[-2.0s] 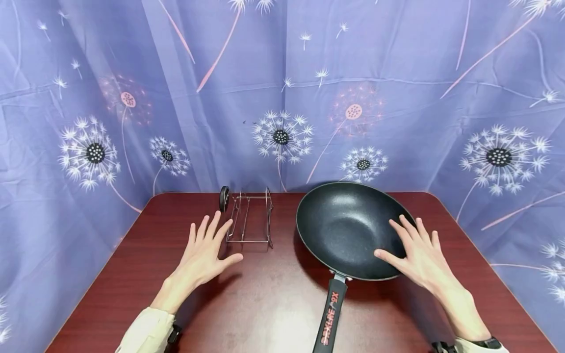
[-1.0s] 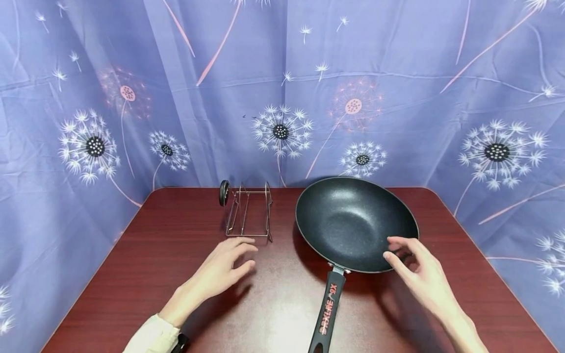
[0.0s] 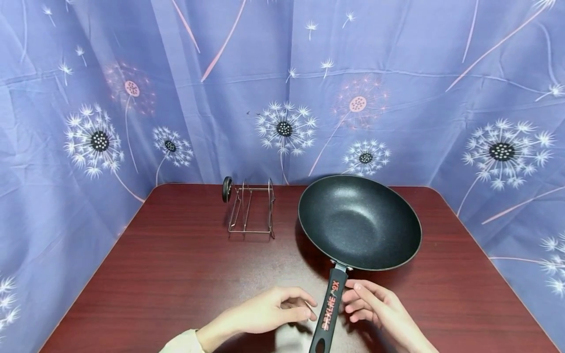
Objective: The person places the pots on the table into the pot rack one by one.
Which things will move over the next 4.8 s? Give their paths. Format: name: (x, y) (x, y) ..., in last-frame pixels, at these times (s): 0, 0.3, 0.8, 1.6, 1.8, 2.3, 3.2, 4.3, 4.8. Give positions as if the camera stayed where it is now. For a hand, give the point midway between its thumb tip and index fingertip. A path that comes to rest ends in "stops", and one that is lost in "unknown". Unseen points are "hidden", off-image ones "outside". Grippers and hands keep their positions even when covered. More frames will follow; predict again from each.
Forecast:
black wok with long handle: (358, 225) (358, 225) (359, 225) (360, 226) (360, 226) (359, 226) (358, 226) (352, 209) (347, 195)
left hand: (316, 310) (325, 317) (344, 322) (347, 320) (348, 321) (348, 325) (344, 323) (337, 315) (332, 309)
right hand: (352, 287) (345, 287) (332, 282) (333, 282) (332, 281) (333, 278) (330, 278) (322, 269) (316, 261)

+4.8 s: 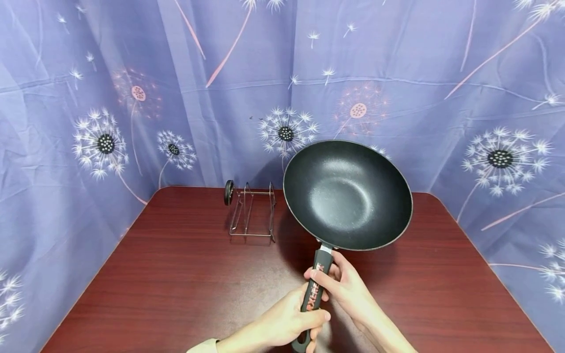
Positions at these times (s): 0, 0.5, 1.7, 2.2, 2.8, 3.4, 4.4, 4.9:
black wok with long handle: (347, 199) (336, 186) (311, 166) (296, 157) (276, 145) (258, 138) (235, 137) (238, 146)
left hand: (332, 311) (325, 304) (315, 287) (306, 285) (293, 280) (277, 274) (255, 274) (251, 278)
right hand: (316, 264) (306, 258) (290, 251) (281, 247) (268, 244) (254, 245) (236, 246) (235, 249)

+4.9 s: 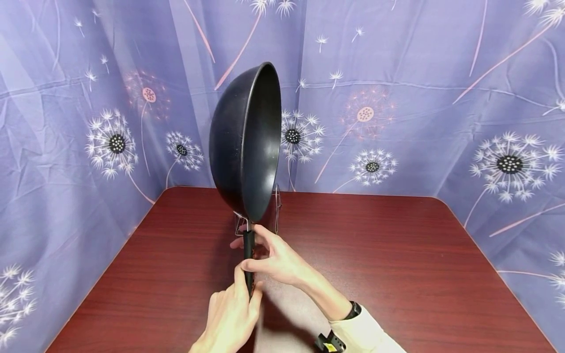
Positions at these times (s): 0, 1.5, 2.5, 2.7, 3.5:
black wok with long handle: (246, 147) (272, 171) (276, 182) (277, 183) (283, 183)
left hand: (257, 279) (270, 283) (273, 285) (274, 286) (289, 287)
right hand: (242, 249) (257, 255) (261, 259) (262, 260) (275, 258)

